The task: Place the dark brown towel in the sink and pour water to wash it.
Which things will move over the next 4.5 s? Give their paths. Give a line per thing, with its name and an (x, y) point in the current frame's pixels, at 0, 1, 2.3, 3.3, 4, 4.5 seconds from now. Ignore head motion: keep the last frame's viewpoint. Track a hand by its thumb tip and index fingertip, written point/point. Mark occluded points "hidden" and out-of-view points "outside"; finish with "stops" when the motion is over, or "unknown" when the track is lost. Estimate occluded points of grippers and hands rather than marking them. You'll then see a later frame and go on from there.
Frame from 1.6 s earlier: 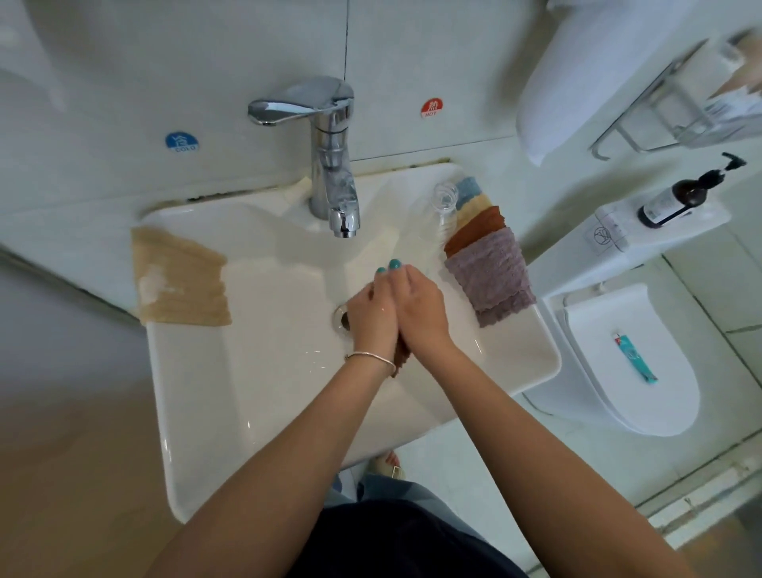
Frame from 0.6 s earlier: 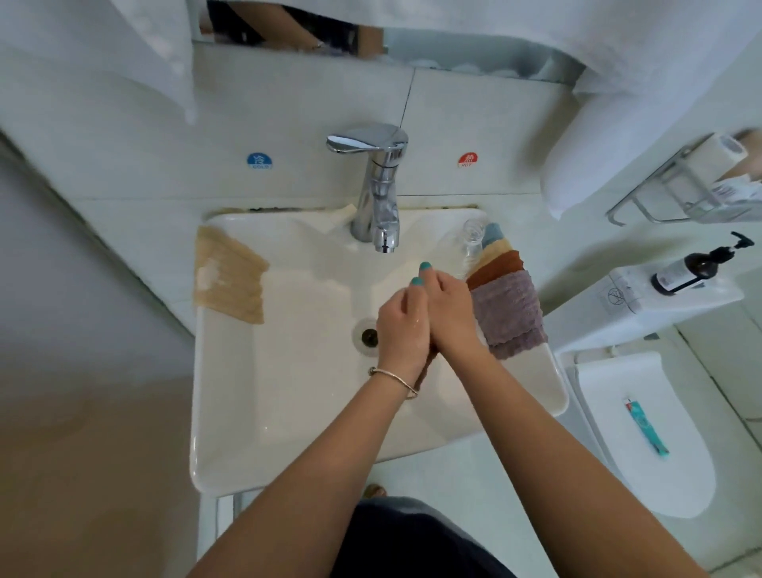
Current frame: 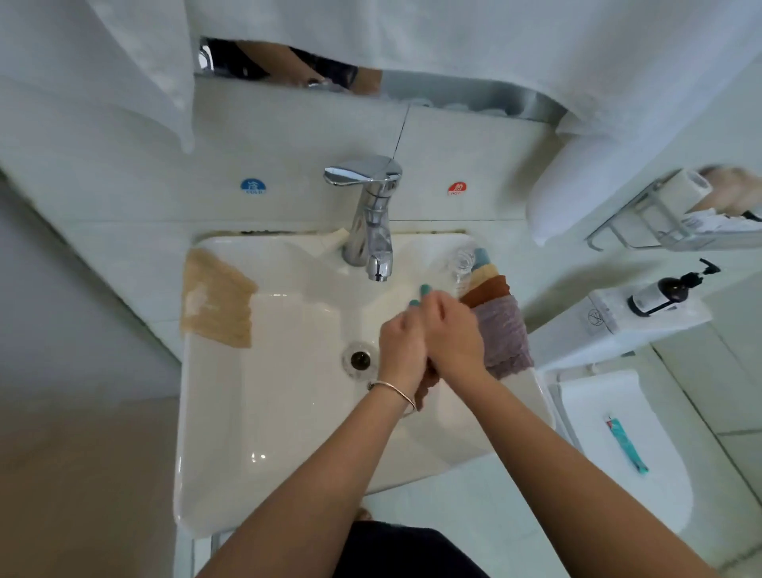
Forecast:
dark brown towel: (429, 378) (429, 373) (433, 374) (405, 378) (449, 339) (441, 393)
left hand: (418, 308)/(435, 328) (429, 274)/(440, 308) (435, 287)/(451, 319) (414, 288)/(426, 296) (427, 293)/(424, 319) (447, 296)/(457, 331)
right hand: (424, 294)/(429, 323) (438, 284)/(440, 323) (445, 274)/(446, 314) (420, 294)/(422, 329) (485, 305)/(477, 309) (456, 291)/(450, 321)

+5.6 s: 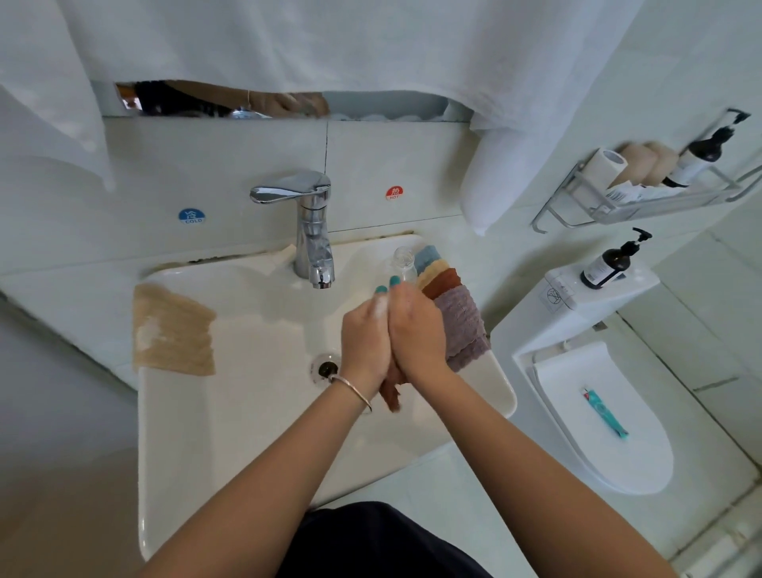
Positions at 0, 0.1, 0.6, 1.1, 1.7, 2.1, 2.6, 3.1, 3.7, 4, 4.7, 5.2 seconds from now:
dark brown towel: (392, 381) (368, 377) (398, 328) (402, 388) (379, 376) (398, 388) (399, 365) (401, 375) (398, 329) (408, 385) (393, 371) (393, 372)
left hand: (378, 294)/(390, 316) (365, 292)/(373, 309) (386, 276)/(391, 310) (399, 296)/(402, 332) (372, 279)/(373, 322) (390, 292)/(389, 329) (391, 268)/(395, 301) (393, 283)/(402, 309) (359, 281)/(367, 312) (396, 300)/(406, 329) (393, 283)/(399, 302) (386, 287)/(398, 308)
right hand: (388, 286)/(390, 315) (364, 304)/(372, 332) (425, 281)/(412, 302) (410, 295)/(410, 322) (381, 289)/(388, 326) (397, 292)/(398, 323) (399, 272)/(390, 288) (403, 275)/(398, 306) (426, 288)/(426, 311) (412, 280)/(412, 312) (395, 286)/(396, 309) (397, 287)/(396, 315)

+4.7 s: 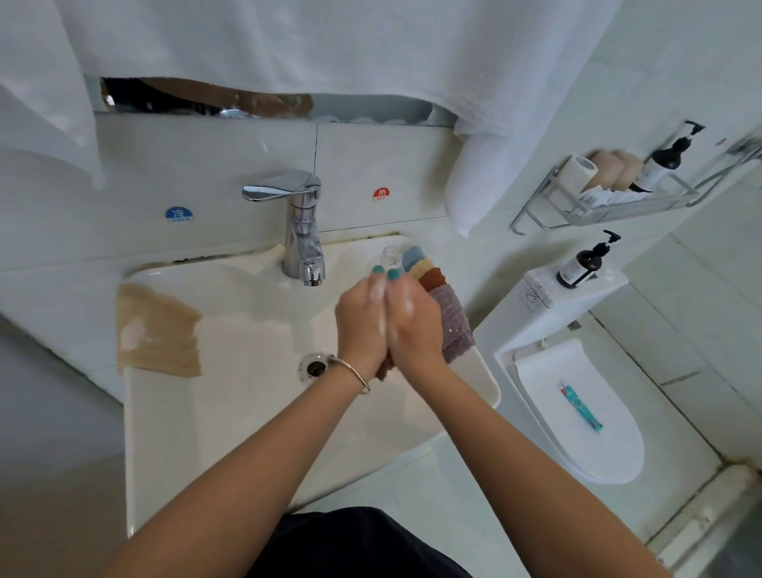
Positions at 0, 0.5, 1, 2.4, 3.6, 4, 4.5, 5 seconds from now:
dark brown towel: (385, 365) (384, 365) (369, 373) (383, 381) (314, 370) stops
left hand: (383, 280)/(389, 297) (376, 284)/(388, 304) (369, 281)/(380, 302) (377, 295)/(382, 320) (287, 367)/(297, 337) (317, 385)/(293, 336) (317, 392)/(287, 340) (317, 395)/(286, 341)
right hand: (385, 282)/(387, 304) (388, 283)/(387, 310) (379, 297)/(372, 318) (385, 290)/(385, 323) (350, 385)/(348, 358) (346, 366)/(348, 333) (252, 218)/(240, 176) (254, 209)/(248, 186)

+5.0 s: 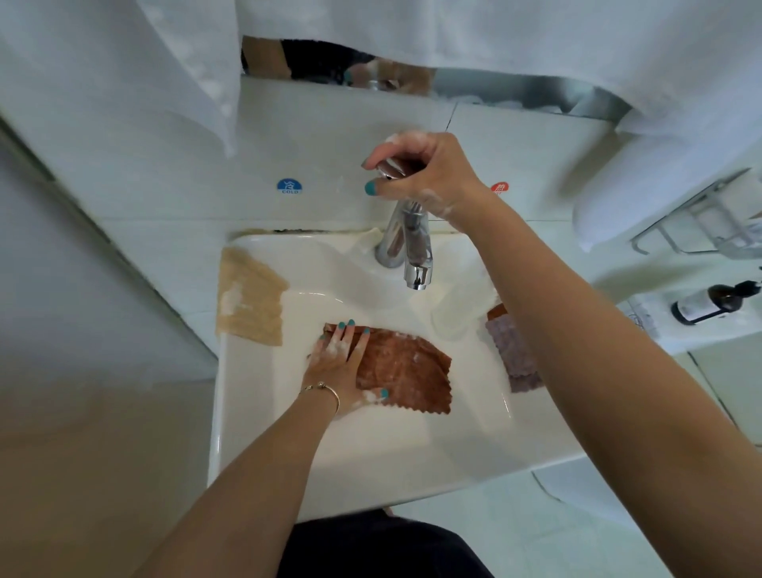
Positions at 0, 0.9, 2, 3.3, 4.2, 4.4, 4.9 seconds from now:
dark brown towel: (391, 367) (385, 377) (399, 362) (403, 347) (386, 361) (391, 351) (405, 397)
left hand: (387, 390)/(365, 327) (383, 402)/(355, 340) (387, 326)/(384, 326) (391, 321)/(397, 343) (379, 323)/(362, 347) (376, 326)/(378, 338) (389, 303)/(400, 325)
right hand: (373, 197)/(373, 173) (411, 300)/(428, 280) (395, 350)/(404, 336) (408, 316)/(408, 323) (403, 326)/(411, 325) (404, 314)/(398, 323) (398, 307)/(394, 325)

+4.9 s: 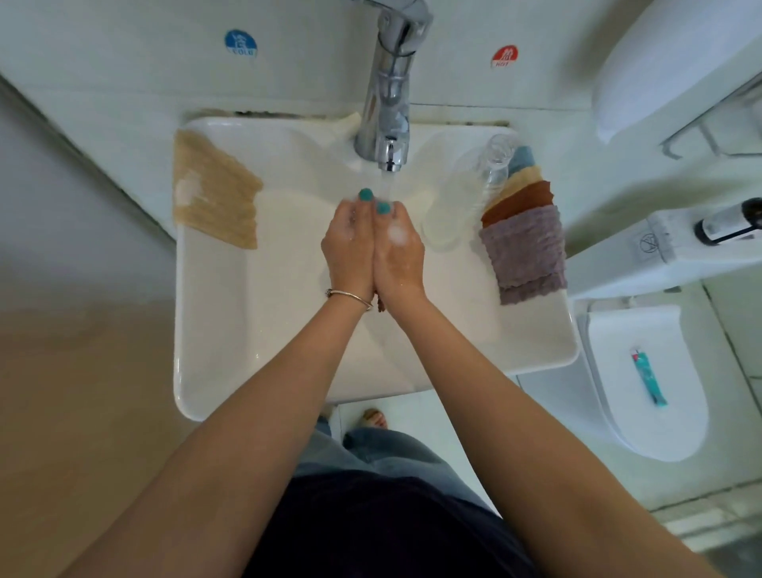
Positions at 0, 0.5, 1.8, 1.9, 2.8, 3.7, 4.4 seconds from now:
dark brown towel: (379, 298) (383, 277) (396, 208) (393, 207) (384, 212) (380, 212) (379, 272)
left hand: (364, 196)/(375, 220) (376, 192)/(383, 216) (364, 179)/(376, 215) (362, 177)/(375, 215) (384, 188)/(381, 194) (365, 199)/(374, 213) (371, 190)/(377, 227)
right hand: (372, 198)/(369, 220) (391, 192)/(388, 207) (383, 194)/(378, 200) (373, 196)/(372, 210) (394, 207)/(387, 205) (374, 205)/(371, 208) (397, 196)/(378, 225)

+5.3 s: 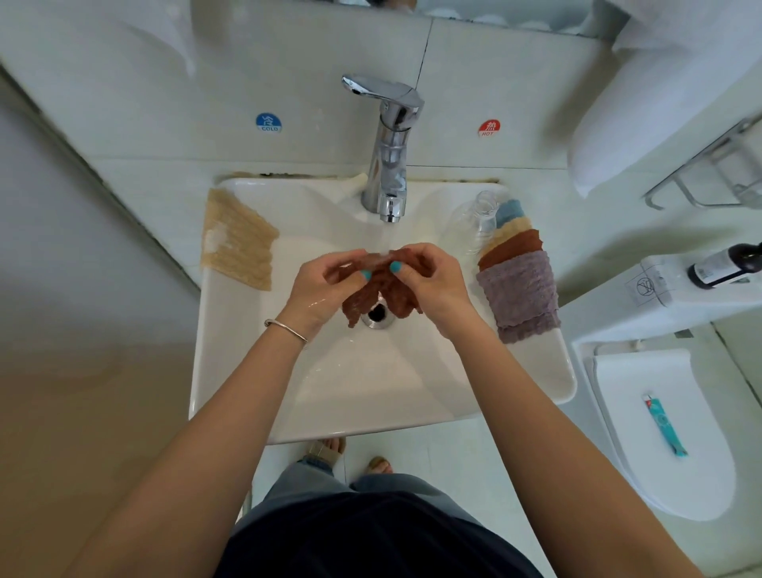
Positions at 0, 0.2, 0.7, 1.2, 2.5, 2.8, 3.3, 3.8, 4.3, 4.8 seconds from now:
dark brown towel: (381, 284) (376, 289) (380, 289) (397, 288) (382, 295) (375, 257) (374, 281) (386, 254) (386, 315) (393, 284)
left hand: (363, 276)/(363, 256) (369, 277)/(363, 267) (376, 266)/(356, 282) (371, 250)/(374, 262) (382, 252)/(380, 265) (360, 236)/(360, 239) (362, 241)/(369, 258) (370, 229)/(376, 251) (372, 237)/(372, 271) (391, 239)/(376, 259)
right hand: (394, 266)/(398, 258) (394, 264)/(396, 271) (403, 251)/(399, 260) (426, 258)/(420, 259) (390, 255)/(392, 258) (386, 262)/(379, 259) (380, 247)/(382, 241) (380, 232)/(382, 251) (385, 250)/(384, 270) (404, 251)/(397, 250)

